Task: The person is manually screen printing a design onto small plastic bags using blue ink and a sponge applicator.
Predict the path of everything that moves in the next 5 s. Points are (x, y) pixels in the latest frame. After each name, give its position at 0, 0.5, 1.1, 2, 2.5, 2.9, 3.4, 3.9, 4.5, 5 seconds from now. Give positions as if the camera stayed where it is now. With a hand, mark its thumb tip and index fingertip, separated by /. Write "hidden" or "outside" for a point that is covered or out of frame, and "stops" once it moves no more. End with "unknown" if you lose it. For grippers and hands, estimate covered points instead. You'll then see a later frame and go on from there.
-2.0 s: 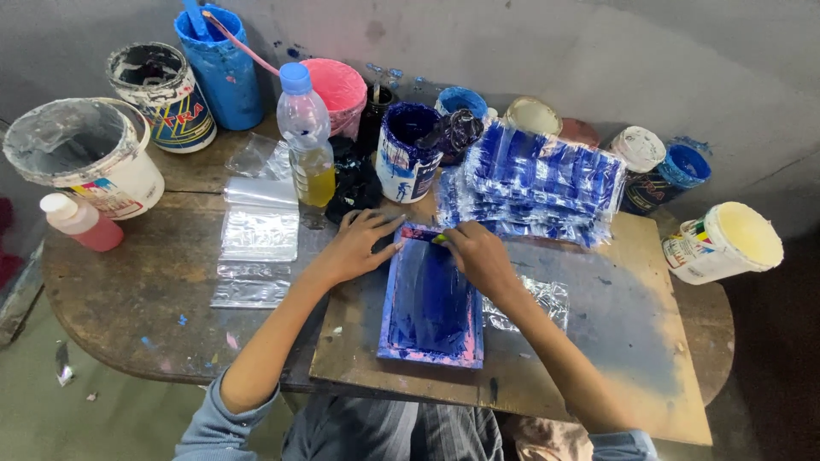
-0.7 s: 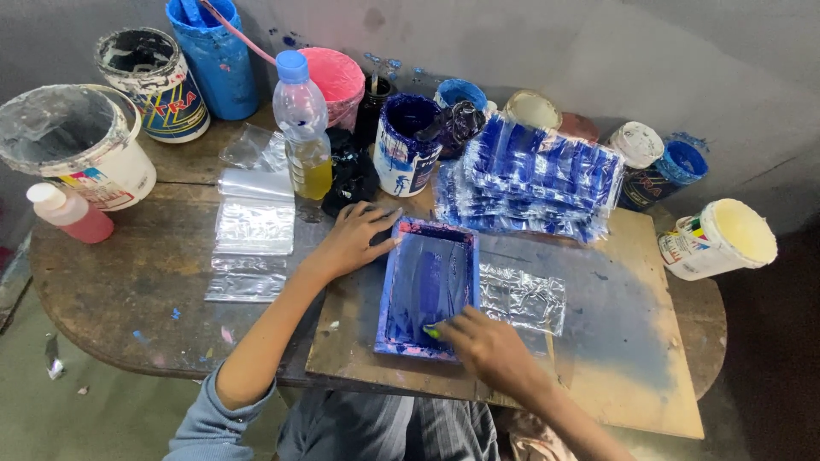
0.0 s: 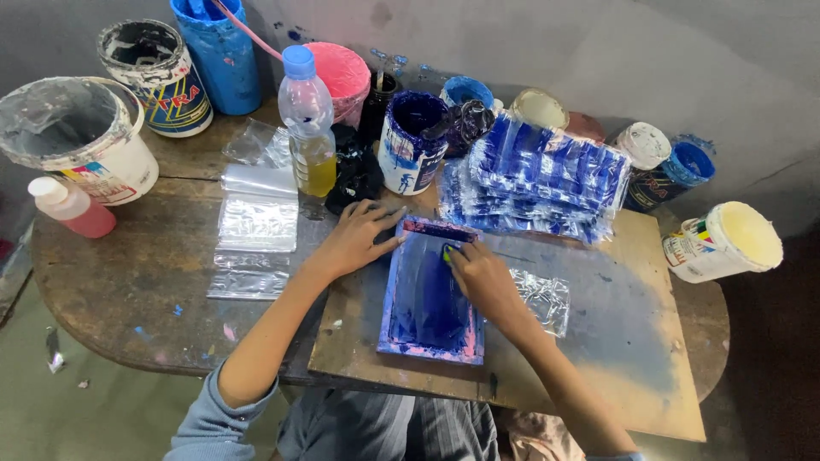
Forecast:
yellow sponge applicator: (448, 255) (423, 311) (434, 238) (434, 311) (444, 268) (435, 252) (431, 322) (494, 240) (473, 242) (475, 236)
right hand: (453, 264)/(451, 258) (428, 332)/(424, 313) (444, 243)/(443, 241) (442, 322)/(434, 321) (452, 274)/(450, 270) (442, 260)/(440, 257) (446, 341)/(429, 324) (492, 235)/(495, 229) (478, 235)/(479, 224) (480, 236)/(479, 220)

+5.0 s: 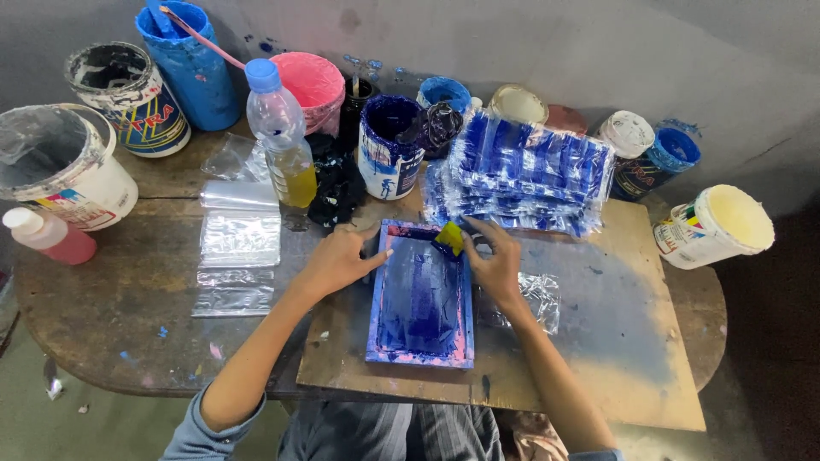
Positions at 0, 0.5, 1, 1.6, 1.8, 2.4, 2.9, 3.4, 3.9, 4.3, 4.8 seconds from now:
blue screen printing frame: (420, 293) (420, 293) (420, 293) (419, 293) (418, 294) (417, 292) (417, 292) (417, 288) (395, 270) (346, 266) (380, 275)
left hand: (386, 253)/(375, 233) (393, 255)/(378, 229) (397, 257)/(375, 236) (394, 250)/(377, 239) (392, 250)/(376, 236) (389, 252)/(377, 231) (392, 250)/(378, 232) (386, 250)/(375, 232) (366, 243)/(360, 217) (323, 228)/(319, 226) (356, 241)/(350, 219)
right hand: (463, 236)/(461, 220) (457, 239)/(457, 222) (477, 227)/(471, 216) (483, 227)/(472, 216) (481, 227)/(472, 215) (484, 227)/(473, 217) (472, 236)/(470, 220) (466, 244)/(467, 224) (465, 236)/(464, 225) (447, 258)/(454, 226) (476, 232)/(465, 221)

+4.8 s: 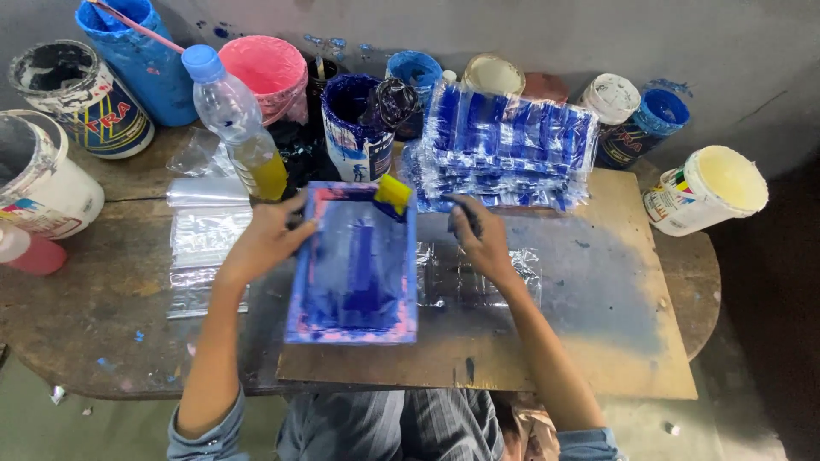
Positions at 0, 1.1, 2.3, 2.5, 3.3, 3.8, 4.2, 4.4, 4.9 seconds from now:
blue screen printing frame: (355, 262) (423, 282) stops
yellow sponge applicator: (392, 196) (392, 196) (445, 223) (443, 224) (439, 224) (436, 239) (436, 277) (436, 294) (422, 316)
left hand: (325, 229)/(320, 207) (383, 251)/(372, 225) (379, 233)/(385, 211) (379, 233)/(384, 219) (381, 235)/(384, 219) (380, 234)/(386, 217) (381, 235)/(384, 219) stops
right hand: (453, 211)/(443, 201) (465, 209)/(458, 212) (453, 222)/(458, 216) (452, 224)/(454, 219) (451, 228)/(449, 223) (454, 246)/(446, 240) (456, 285)/(446, 279) (460, 310)/(446, 289) (443, 337)/(435, 323)

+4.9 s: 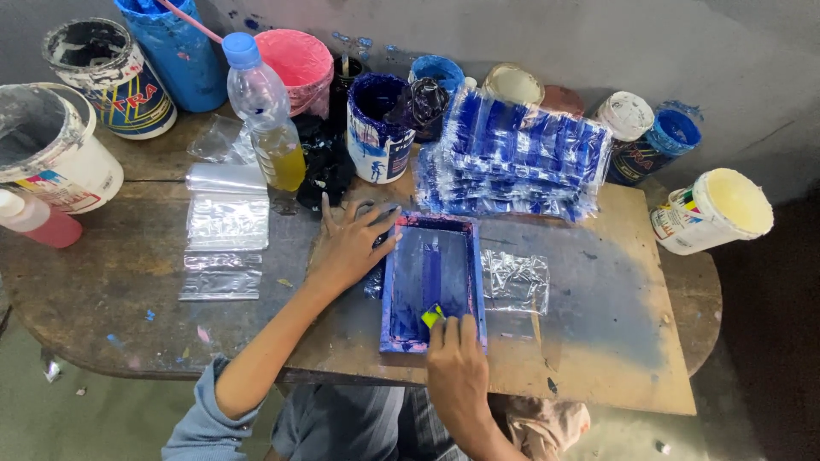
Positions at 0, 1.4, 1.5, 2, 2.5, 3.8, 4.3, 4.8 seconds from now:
yellow sponge applicator: (433, 315) (433, 227) (435, 230) (425, 272) (422, 317) (430, 285) (434, 244) (461, 215)
left hand: (399, 238)/(399, 213) (399, 234)/(404, 216) (399, 235)/(402, 215) (395, 230)/(397, 211) (391, 233)/(393, 214) (398, 242)/(389, 220) (396, 240)/(390, 218) (386, 223)/(385, 203)
right hand: (453, 338)/(445, 323) (446, 231)/(445, 227) (445, 234)/(443, 230) (442, 274)/(436, 273) (440, 318)/(433, 315) (432, 286)/(435, 274) (436, 245)/(440, 232) (466, 213)/(472, 201)

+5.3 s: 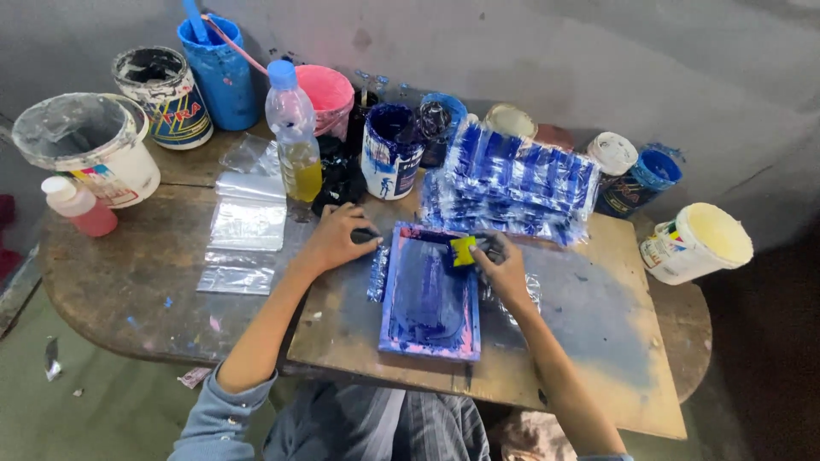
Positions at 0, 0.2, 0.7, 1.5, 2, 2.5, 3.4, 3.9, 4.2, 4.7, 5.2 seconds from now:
left hand: (380, 239)/(374, 238) (384, 246)/(374, 241) (387, 252)/(373, 240) (388, 244)/(377, 242) (388, 245)/(377, 244) (386, 244)/(379, 236) (383, 246)/(379, 226) stops
right hand: (471, 247)/(475, 235) (467, 248)/(475, 238) (464, 255)/(478, 235) (459, 272)/(470, 238) (458, 273)/(467, 238) (459, 278)/(461, 245) (462, 276)/(468, 250) (463, 276)/(469, 250) (461, 275)/(474, 245) (464, 276)/(470, 250) (465, 276)/(471, 253)

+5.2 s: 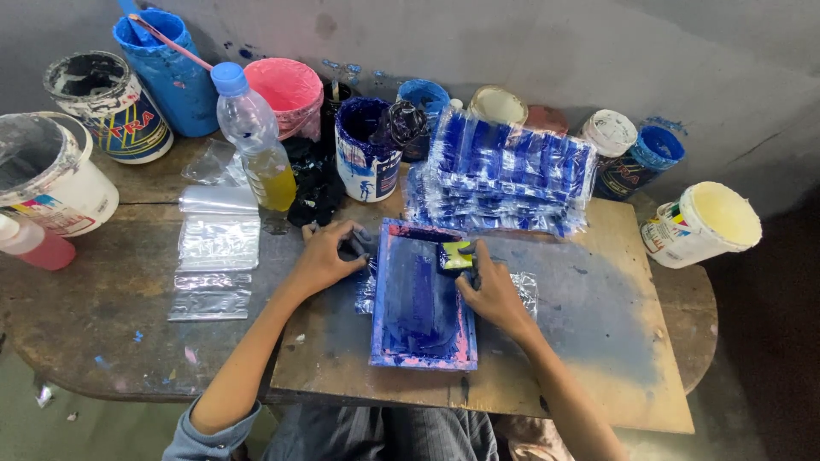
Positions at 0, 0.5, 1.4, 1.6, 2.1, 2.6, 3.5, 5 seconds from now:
blue screen printing frame: (424, 293) (425, 292) (425, 291) (425, 292) (425, 292) (427, 293) (506, 260) (438, 295)
yellow sponge applicator: (456, 255) (455, 255) (457, 254) (457, 255) (457, 255) (457, 256) (539, 224) (463, 251)
left hand: (372, 259)/(364, 232) (372, 258)/(364, 232) (370, 258)/(363, 230) (372, 258)/(363, 230) (369, 259)/(362, 231) (371, 259)/(360, 234) (363, 256)/(359, 251) (376, 255)/(380, 244)
right hand: (460, 283)/(465, 258) (460, 282)/(465, 255) (460, 282)/(466, 255) (459, 282)/(465, 255) (463, 282)/(466, 257) (462, 281)/(467, 257) (539, 248)/(542, 219) (466, 276)/(472, 247)

